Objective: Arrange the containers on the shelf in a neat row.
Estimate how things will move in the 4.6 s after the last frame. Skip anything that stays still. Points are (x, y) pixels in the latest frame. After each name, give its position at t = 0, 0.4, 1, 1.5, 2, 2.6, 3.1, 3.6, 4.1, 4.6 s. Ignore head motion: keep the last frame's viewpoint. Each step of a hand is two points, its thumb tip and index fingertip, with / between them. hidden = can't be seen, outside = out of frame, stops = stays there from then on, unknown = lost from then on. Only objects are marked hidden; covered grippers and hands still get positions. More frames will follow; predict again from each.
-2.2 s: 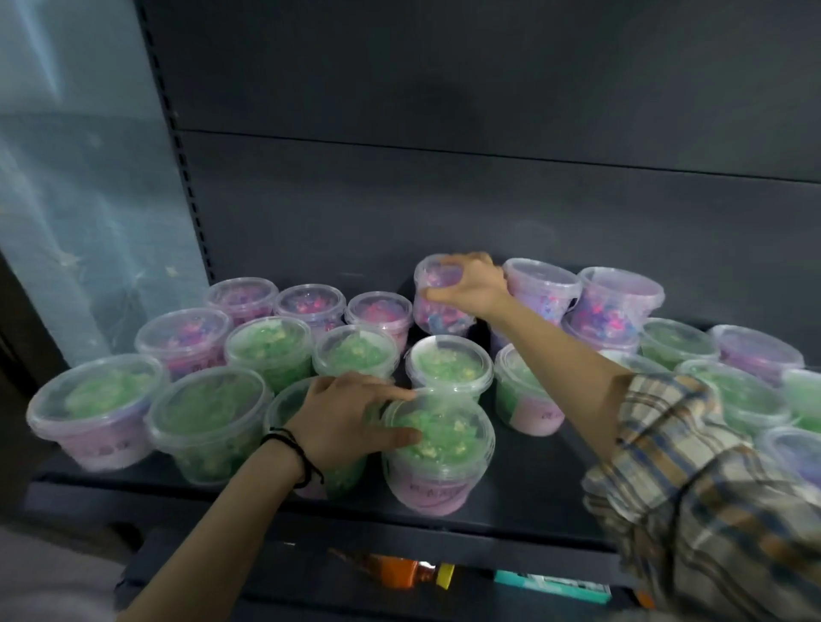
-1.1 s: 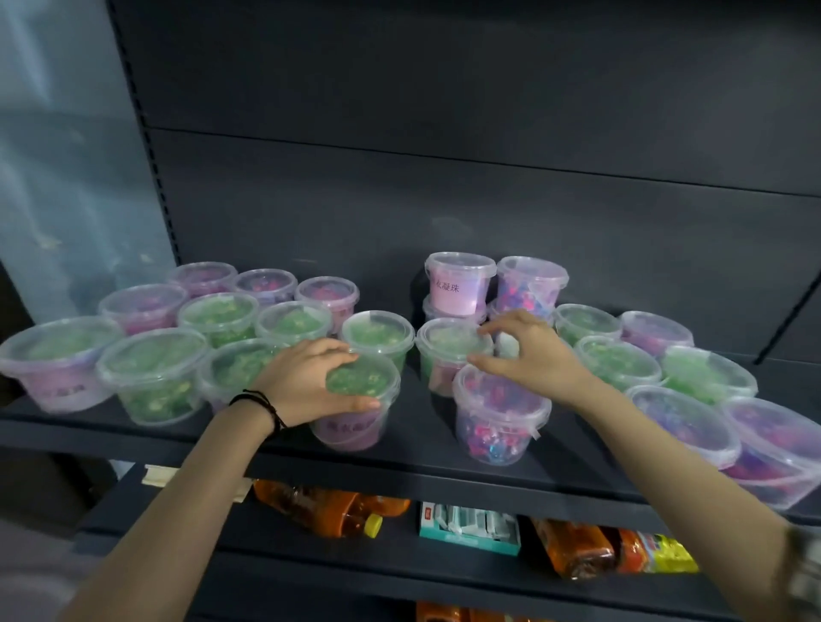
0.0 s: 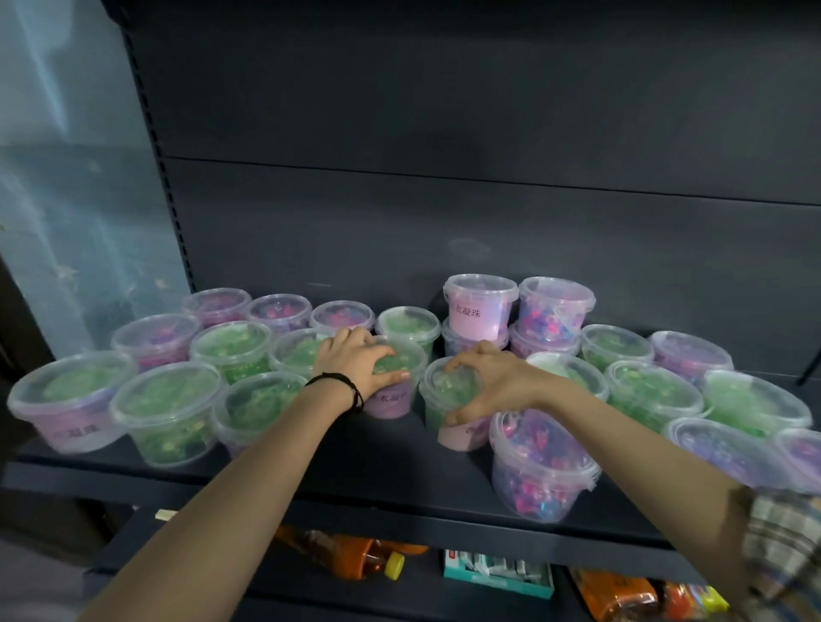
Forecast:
clear tub of pink and blue pods: (540, 464) (540, 464) (540, 464) (540, 464) (540, 464) (540, 464) (540, 464) (540, 464) (540, 464) (577, 469)
clear tub of green pods: (458, 403) (399, 440) (367, 435) stops
clear tub of pink and blue pods: (343, 319) (343, 319) (343, 319) (343, 319) (343, 319) (340, 322) (346, 310) (443, 310) (474, 385) (468, 389)
left hand: (409, 372)/(394, 349) (358, 403)/(365, 377) (336, 395)/(347, 371) (351, 388)/(369, 353) (353, 395)/(368, 360) (355, 392)/(368, 361) (359, 390)/(369, 357) (361, 387)/(376, 367) (405, 432)/(402, 403) (469, 379)/(453, 371)
right hand: (447, 421)/(443, 366) (387, 463)/(387, 393) (369, 402)/(377, 378) (372, 322)/(391, 325) (411, 329)/(387, 324) (325, 322)/(348, 305) (318, 302)/(352, 272) (430, 288)/(451, 264) (449, 381)/(474, 349) (537, 452)/(520, 402)

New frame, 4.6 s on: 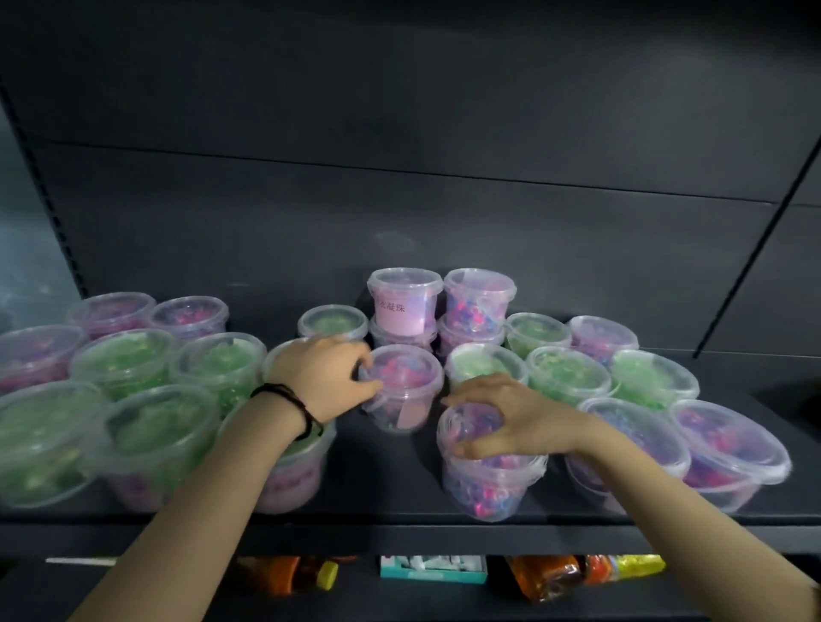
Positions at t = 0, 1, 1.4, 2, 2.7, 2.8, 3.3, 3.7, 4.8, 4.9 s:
clear tub of pink and blue pods: (489, 462) (566, 464) (567, 464) (478, 415) (461, 384) (461, 384) (464, 385) (467, 386) (477, 385) (477, 385)
clear tub of green pods: (486, 369) (491, 389) (486, 386) (344, 306) (267, 290) (271, 297) (265, 323) (263, 322) (270, 324) (270, 324)
clear tub of green pods: (567, 377) (567, 377) (567, 377) (567, 377) (567, 377) (567, 377) (567, 377) (567, 377) (556, 384) (552, 368)
left hand: (382, 379)/(368, 371) (497, 405)/(479, 365) (508, 403)/(492, 345) (375, 292)/(345, 271) (302, 289)/(275, 270) (305, 300)/(281, 280) (289, 318)/(268, 300) (272, 324)/(275, 318) (361, 390)/(353, 352) (362, 391)/(352, 352)
right hand: (451, 448)/(437, 398) (554, 468)/(523, 412) (571, 483)/(529, 414) (466, 421)/(456, 372) (436, 370)/(447, 363) (436, 369)/(445, 359) (438, 370)/(449, 360) (445, 377)/(446, 361) (541, 390)/(536, 347) (536, 373)/(541, 330)

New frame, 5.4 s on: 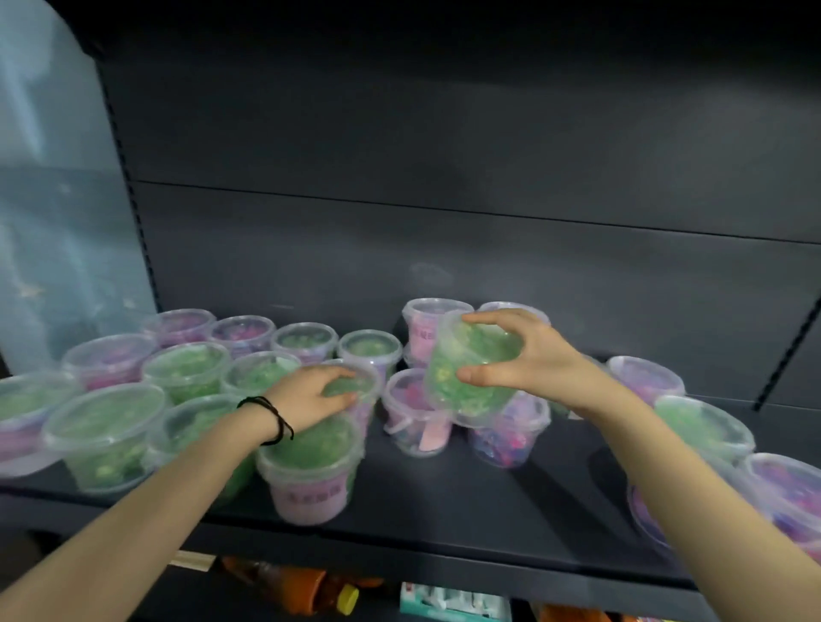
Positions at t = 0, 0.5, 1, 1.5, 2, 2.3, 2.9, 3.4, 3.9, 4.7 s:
clear tub of pink and blue pods: (417, 412) (417, 412) (417, 412) (417, 412) (417, 412) (417, 412) (417, 412) (417, 412) (434, 400) (432, 399)
clear tub of green pods: (475, 367) (264, 335) (265, 338) (268, 337) (272, 345) stops
clear tub of pink and blue pods: (241, 335) (241, 335) (247, 334) (256, 337) (242, 271) (284, 284) (511, 405) (452, 476) (438, 467) (438, 467)
left hand: (360, 396)/(362, 375) (186, 371)/(190, 353) (236, 333)/(233, 309) (251, 347)/(254, 311) (235, 256)/(232, 228) (267, 268)/(280, 226) (391, 458)/(383, 395) (383, 448)/(369, 398) (363, 437)/(355, 393) (354, 446)/(356, 397)
right hand: (453, 379)/(457, 321) (224, 339)/(265, 301) (232, 348)/(263, 312) (233, 352)/(262, 312) (210, 337)/(264, 291) (246, 307)/(320, 237) (504, 438)/(535, 347) (456, 514)/(478, 412) (432, 406)/(414, 378) (397, 402)/(403, 375)

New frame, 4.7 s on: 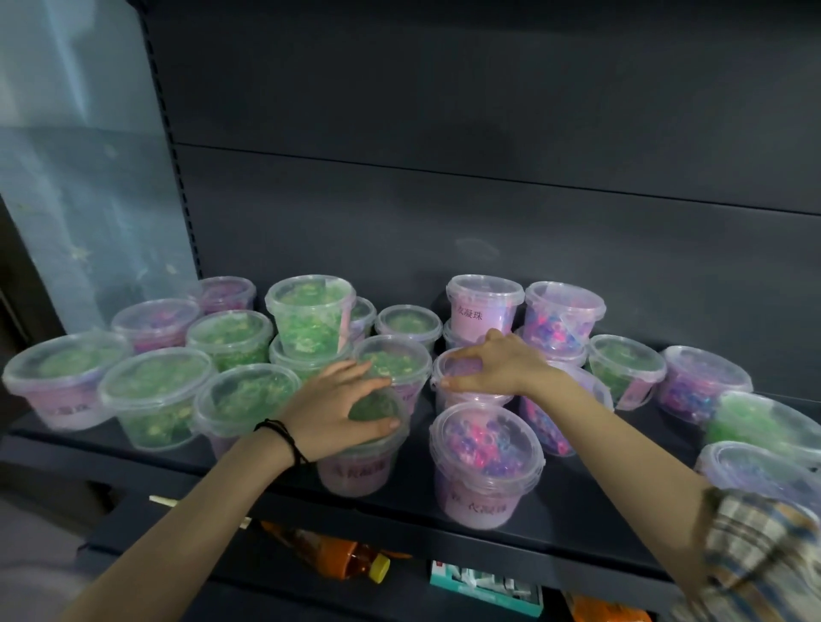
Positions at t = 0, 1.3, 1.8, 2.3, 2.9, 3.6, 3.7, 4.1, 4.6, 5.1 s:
clear tub of green pods: (312, 315) (311, 315) (283, 266) (283, 277) (280, 304) stops
left hand: (398, 425)/(396, 373) (335, 316)/(308, 284) (279, 261)/(299, 233) (271, 288)/(300, 249) (253, 313)/(291, 300) (217, 336)/(264, 318) (210, 334)/(261, 321) (235, 318)/(259, 318) (210, 340)/(253, 318) (251, 341)/(245, 324)
right hand: (437, 381)/(442, 353) (321, 384)/(338, 344) (314, 379)/(318, 320) (291, 347)/(292, 338) (303, 357)/(290, 330) (280, 357)/(288, 328) (278, 352)/(299, 326) (286, 356)/(304, 330) (286, 358)/(310, 331) (278, 354)/(295, 328)

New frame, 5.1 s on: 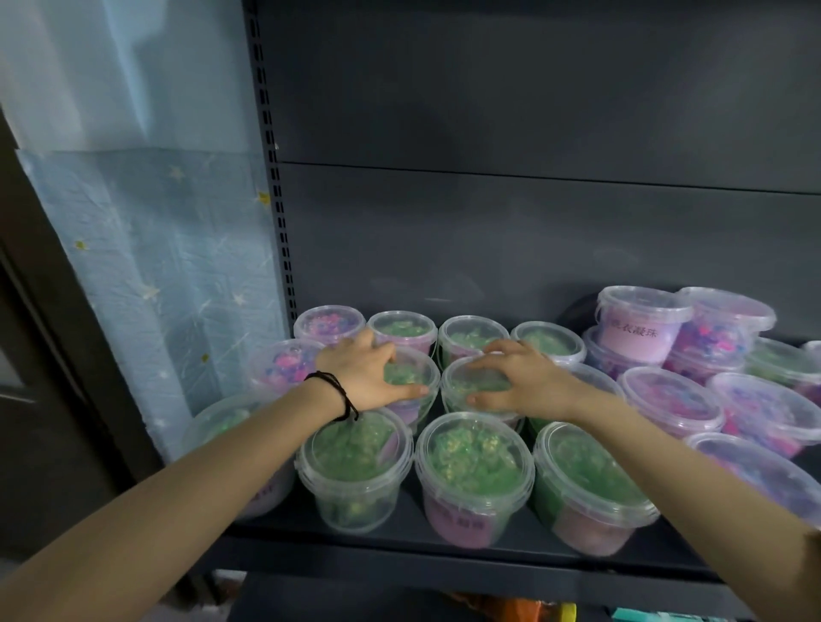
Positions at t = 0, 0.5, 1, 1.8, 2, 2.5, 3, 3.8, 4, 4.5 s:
clear tub of green pods: (354, 468) (363, 466) (367, 462) (373, 468) (367, 458) stops
clear tub of pink and blue pods: (285, 368) (285, 368) (285, 368) (285, 368) (285, 368) (302, 376) (461, 329) outside outside outside
left hand: (426, 387)/(390, 364) (387, 505)/(395, 419) (379, 500)/(374, 463) (439, 497)/(441, 432) (388, 441)/(388, 404) (330, 394)/(304, 343) (484, 367)/(470, 284) (711, 482)/(619, 413) (701, 480)/(613, 417) (693, 470)/(622, 418)
right hand: (464, 400)/(458, 365) (454, 501)/(414, 429) (491, 510)/(440, 430) (501, 494)/(462, 433) (495, 487)/(461, 433) (460, 474)/(428, 418) (475, 389)/(493, 287) outside outside outside

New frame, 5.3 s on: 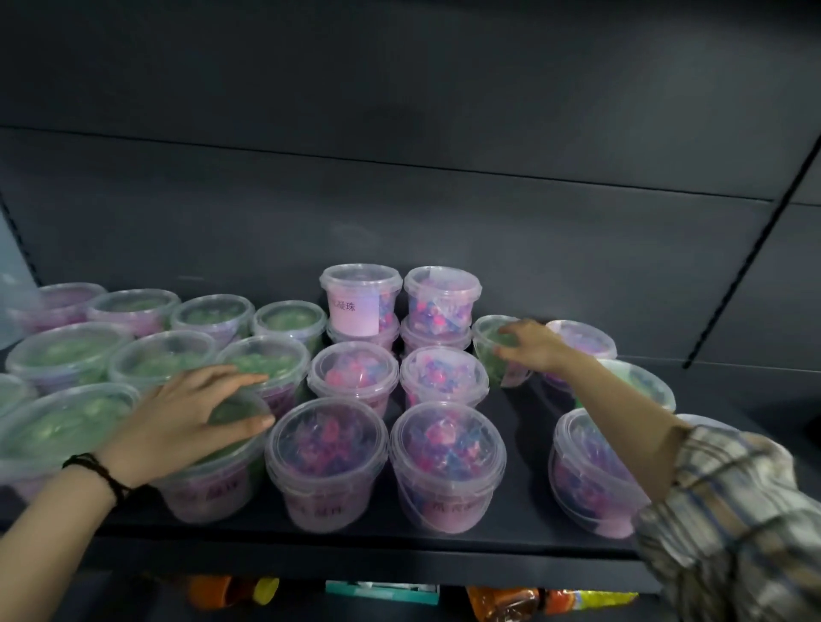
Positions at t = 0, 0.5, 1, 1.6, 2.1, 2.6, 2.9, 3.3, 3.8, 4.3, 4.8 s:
clear tub of green pods: (503, 350) (505, 371) (501, 321) (115, 316) outside outside outside outside stops
clear tub of pink and blue pods: (56, 307) (56, 307) (56, 307) (56, 307) (56, 307) (56, 307) (56, 307) (55, 302) (59, 294) (118, 250) (325, 324)
left hand: (261, 424)/(269, 377) (259, 423)/(267, 382) (256, 422)/(264, 375) (95, 342)/(90, 241) outside outside outside outside outside outside (129, 438)/(187, 398)
right hand: (486, 351)/(498, 335) (484, 382)/(497, 352) (497, 316)/(504, 293) (80, 308)/(123, 275) outside outside outside (8, 301)/(53, 283) outside/(46, 270) (63, 225)/(99, 204) (286, 313)/(307, 277)

